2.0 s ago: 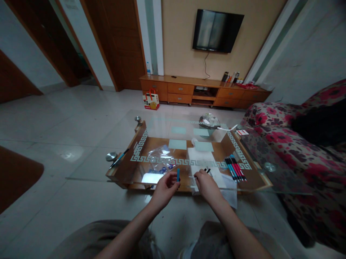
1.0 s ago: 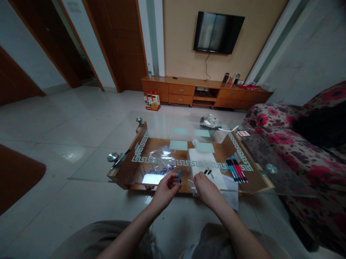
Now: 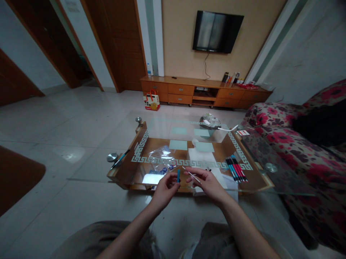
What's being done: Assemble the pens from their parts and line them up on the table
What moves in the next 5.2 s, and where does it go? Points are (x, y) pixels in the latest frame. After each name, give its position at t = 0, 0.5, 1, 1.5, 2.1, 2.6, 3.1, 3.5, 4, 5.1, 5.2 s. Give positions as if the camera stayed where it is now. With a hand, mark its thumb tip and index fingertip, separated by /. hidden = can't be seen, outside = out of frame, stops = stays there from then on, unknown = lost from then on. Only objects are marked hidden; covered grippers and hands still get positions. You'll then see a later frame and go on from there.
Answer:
blue pen barrel: (178, 177) (181, 179) (183, 181) (184, 184) (186, 187) (184, 189) (184, 193) (183, 193) (179, 189) stops
white pen refill: (194, 177) (195, 170) (195, 168) (191, 174) (190, 176) (188, 177) (186, 178) (184, 177) (178, 174) stops
left hand: (181, 184)/(179, 178) (182, 186)/(181, 179) (183, 187)/(183, 181) (184, 189)/(185, 183) (186, 192)/(187, 189) (186, 194)/(184, 190) (188, 197)/(184, 191) (185, 196)/(184, 178) (182, 189)/(179, 175) stops
right hand: (193, 175)/(187, 169) (196, 170)/(196, 165) (201, 165)/(198, 167) (197, 169)/(196, 166) (192, 172)/(191, 177) (190, 175)/(189, 180) (187, 179)/(186, 183) (186, 181)/(186, 183) (193, 183)/(187, 175) (198, 183)/(191, 178) (198, 182)/(190, 175)

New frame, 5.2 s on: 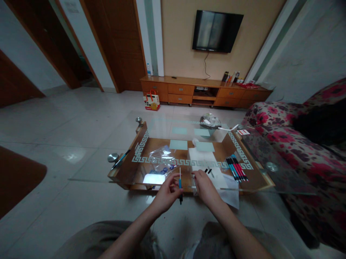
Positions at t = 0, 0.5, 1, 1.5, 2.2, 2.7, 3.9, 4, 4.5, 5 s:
blue pen barrel: (181, 189) (180, 190) (184, 196) (184, 196) (184, 195) (183, 194) (182, 190) (181, 190) (183, 195) (184, 194)
white pen refill: (180, 174) (180, 175) (189, 182) (188, 182) (189, 182) (187, 181) (184, 177) (184, 177) (189, 184) (189, 184)
small pen spring: (192, 173) (192, 174) (192, 169) (191, 172) (191, 175) (189, 174) (184, 172) (185, 172) (191, 180) (191, 180)
black pen front tube: (209, 171) (209, 171) (209, 171) (209, 171) (209, 171) (209, 171) (209, 172) (211, 169) (198, 170) (197, 172)
left hand: (184, 190)/(181, 176) (184, 191)/(181, 176) (187, 200)/(188, 185) (188, 200)/(188, 185) (187, 199)/(188, 186) (187, 196)/(187, 184) (185, 192)/(184, 181) (184, 192)/(184, 181) (186, 197)/(188, 187) (186, 197)/(188, 187)
right hand: (198, 182)/(191, 175) (194, 177)/(192, 177) (194, 170)/(194, 169) (192, 172)/(192, 170) (191, 174)/(192, 169) (188, 178)/(189, 171) (213, 170)/(211, 169) (214, 167)/(213, 167) (203, 167)/(201, 166) (202, 168)/(200, 167)

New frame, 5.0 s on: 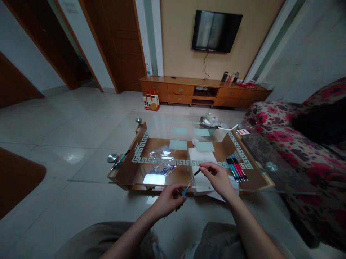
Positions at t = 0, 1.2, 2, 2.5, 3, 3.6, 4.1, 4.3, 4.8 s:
blue pen barrel: (184, 195) (184, 192) (181, 193) (181, 193) (175, 182) stops
black pen front tube: (197, 172) (190, 183) (191, 188) (191, 190) (190, 182) stops
left hand: (186, 198)/(188, 188) (187, 195)/(188, 189) (187, 195)/(189, 189) (186, 195)/(188, 189) (179, 182)/(175, 175) (178, 181)/(175, 187) (179, 182)/(176, 184) (180, 183)/(178, 182) (179, 182)/(177, 180)
right hand: (202, 168)/(200, 167) (194, 180)/(192, 178) (192, 181)/(198, 193) (194, 184)/(196, 189) (194, 183)/(194, 184) (194, 182)/(194, 183) (194, 181)/(195, 181) (195, 178)/(197, 185) (195, 178)/(197, 183)

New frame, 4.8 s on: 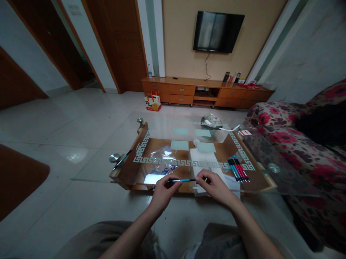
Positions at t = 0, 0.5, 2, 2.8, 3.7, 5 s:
black pen front tube: (192, 180) (193, 180) (190, 173) stops
black pen grip sleeve: (208, 171) (208, 171) (208, 171) (208, 172) (200, 169) (198, 172)
right hand: (197, 178)/(198, 183) (197, 178)/(198, 183) (213, 166)/(212, 163) (207, 176)/(204, 167) (205, 170)/(206, 167) (203, 171)/(204, 168)

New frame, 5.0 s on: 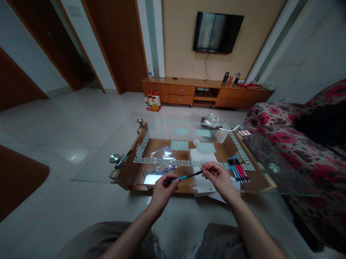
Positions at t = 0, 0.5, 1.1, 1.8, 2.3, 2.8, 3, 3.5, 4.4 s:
black pen grip sleeve: (198, 173) (198, 172) (198, 172) (197, 174) (194, 178) (193, 178) (193, 179) (194, 181) (194, 182)
right hand: (204, 171)/(205, 168) (204, 171)/(204, 168) (204, 171)/(205, 168) (202, 172)/(203, 169) (199, 178)/(198, 171) (199, 180)/(198, 171) (203, 179)/(199, 168) (203, 181)/(198, 169) (202, 184)/(196, 171)

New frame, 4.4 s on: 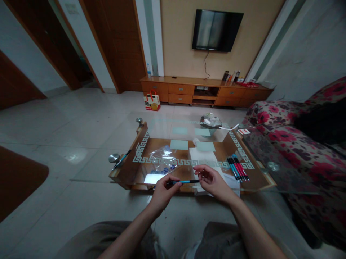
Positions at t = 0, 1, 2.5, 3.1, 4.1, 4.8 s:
blue pen barrel: (178, 183) (178, 183) (172, 177) (173, 177) (176, 180) (177, 181)
black pen grip sleeve: (194, 181) (194, 181) (185, 172) (186, 172) (190, 176) (191, 178)
small black pen tip: hidden hidden hidden (204, 170) (196, 175) (195, 177)
left hand: (181, 183)/(178, 182) (181, 184)/(178, 182) (174, 178)/(173, 177) (176, 178)/(173, 177) (179, 180)/(176, 180) (180, 181)/(177, 181)
right hand: (201, 183)/(195, 170) (202, 183)/(195, 170) (207, 176)/(202, 172) (203, 171)/(204, 169) (196, 177)/(195, 175) (196, 178)/(196, 180)

